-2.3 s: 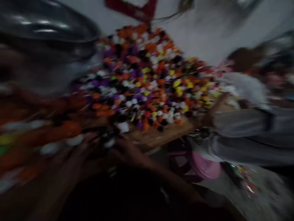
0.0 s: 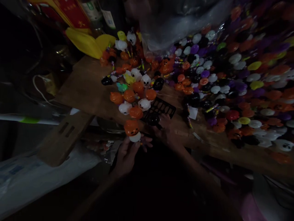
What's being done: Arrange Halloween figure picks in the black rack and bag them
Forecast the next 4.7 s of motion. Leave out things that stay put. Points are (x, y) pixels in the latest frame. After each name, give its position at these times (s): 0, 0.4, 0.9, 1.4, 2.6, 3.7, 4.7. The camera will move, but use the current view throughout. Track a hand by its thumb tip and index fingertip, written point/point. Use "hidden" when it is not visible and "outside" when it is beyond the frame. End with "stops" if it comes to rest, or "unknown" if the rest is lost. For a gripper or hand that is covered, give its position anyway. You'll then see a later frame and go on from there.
orange pumpkin pick with white collar: (132, 130) (134, 130) (125, 128) (128, 128) (129, 126) (171, 109) hidden
black figure pick with white collar: (154, 118) (155, 117) (154, 116) (154, 117) (150, 115) (145, 120) (145, 120)
left hand: (139, 141)/(142, 136) (141, 141)/(141, 137) (138, 138)/(138, 135) (138, 137)/(140, 133) (141, 138)/(141, 133) (150, 140)/(153, 126) (149, 127)/(162, 113)
right hand: (151, 124)/(152, 127) (148, 121)/(150, 124) (148, 121)/(150, 125) (151, 122)/(150, 125) (148, 122)/(146, 123) (182, 125)/(177, 122) (149, 111)/(147, 114)

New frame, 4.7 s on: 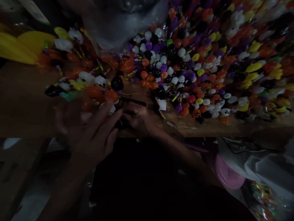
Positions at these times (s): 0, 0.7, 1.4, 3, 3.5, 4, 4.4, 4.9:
orange pumpkin pick with purple collar: hidden hidden (131, 104) (119, 105) hidden hidden hidden hidden
small orange figure pick: hidden hidden hidden hidden hidden (125, 56) (121, 56) (117, 57)
left hand: (118, 129)/(124, 111) (121, 119)/(124, 114) (117, 124)/(121, 115) (117, 121)/(112, 102) (126, 110)/(127, 101) (126, 108)/(128, 103) (121, 116)/(128, 110) (122, 110)/(124, 103)
right hand: (116, 113)/(116, 116) (146, 86)/(144, 85) (142, 106)/(143, 105) (119, 116)/(119, 115) (123, 120)/(122, 121) unknown

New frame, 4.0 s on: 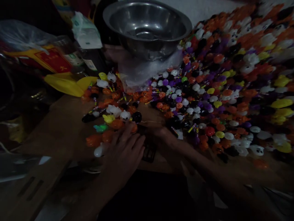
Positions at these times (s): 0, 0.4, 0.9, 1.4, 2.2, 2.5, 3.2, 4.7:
small orange figure pick: (145, 98) (142, 97) (138, 97) (150, 132) (148, 134) (148, 134) (148, 134) hidden
black figure pick with white collar: (88, 117) (88, 117) (88, 117) (88, 117) (88, 117) (88, 117) (86, 112) (141, 135)
left hand: (141, 143)/(143, 137) (135, 150)/(142, 142) (138, 144)/(140, 137) (137, 150)/(139, 139) (136, 149)/(141, 141) (142, 146)/(146, 135) (76, 123)/(86, 116) (137, 148)/(139, 133)

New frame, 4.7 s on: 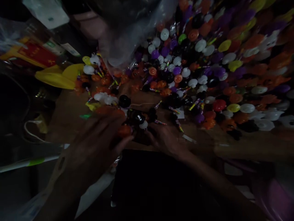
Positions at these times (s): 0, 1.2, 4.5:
black figure pick with white collar: (138, 119) (150, 96) (150, 96)
left hand: (125, 134)/(125, 118) (128, 138)/(128, 133) (126, 136)/(130, 131)
right hand: (147, 130)/(144, 130) (157, 114)/(154, 110) (198, 111)/(196, 112)

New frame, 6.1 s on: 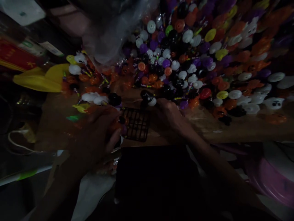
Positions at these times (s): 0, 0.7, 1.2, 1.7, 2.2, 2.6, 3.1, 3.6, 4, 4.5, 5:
black figure pick with white collar: (147, 97) (128, 113) (133, 105) (141, 104) (131, 115) (132, 112) (131, 109) (135, 103) (138, 100) (129, 105) (131, 108)
left hand: (117, 126)/(120, 113) (117, 125)/(117, 110) (117, 126)/(116, 106) (118, 125)/(118, 107) (117, 126)/(116, 107) (119, 124)/(119, 104) (118, 125)/(118, 105) (119, 125)/(121, 107) (119, 125)/(119, 105) (117, 125)/(121, 106) (118, 126)/(118, 108)
right hand: (153, 108)/(152, 110) (129, 118)/(128, 117) (130, 117)/(126, 117) (132, 113)/(131, 116) (131, 117)/(133, 121) (135, 115)/(135, 118) (139, 113)/(135, 114) (135, 114)/(133, 116) (136, 113)/(134, 115) (127, 115)/(127, 116) (129, 117)/(130, 119)

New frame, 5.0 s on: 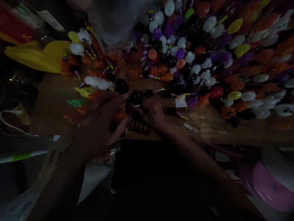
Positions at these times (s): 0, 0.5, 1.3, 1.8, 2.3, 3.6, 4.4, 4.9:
black figure pick with white collar: (136, 98) (143, 89) (132, 104) (131, 101) hidden hidden (125, 112) (125, 112)
orange pumpkin pick: hidden hidden hidden hidden hidden hidden (143, 77) (135, 93)
left hand: (124, 115)/(126, 95) (123, 114)/(129, 93) (125, 114)/(125, 92) (123, 114)/(127, 92) (135, 105)/(139, 97) (129, 109)/(131, 102) (128, 112)/(127, 106) (127, 114)/(127, 104)
right hand: (134, 108)/(135, 111) (136, 104)/(135, 104) (132, 110)/(133, 111) (133, 110)/(131, 108) (135, 110)/(131, 110) (156, 67)/(156, 73) (147, 84)/(148, 83) (142, 103)/(135, 102)

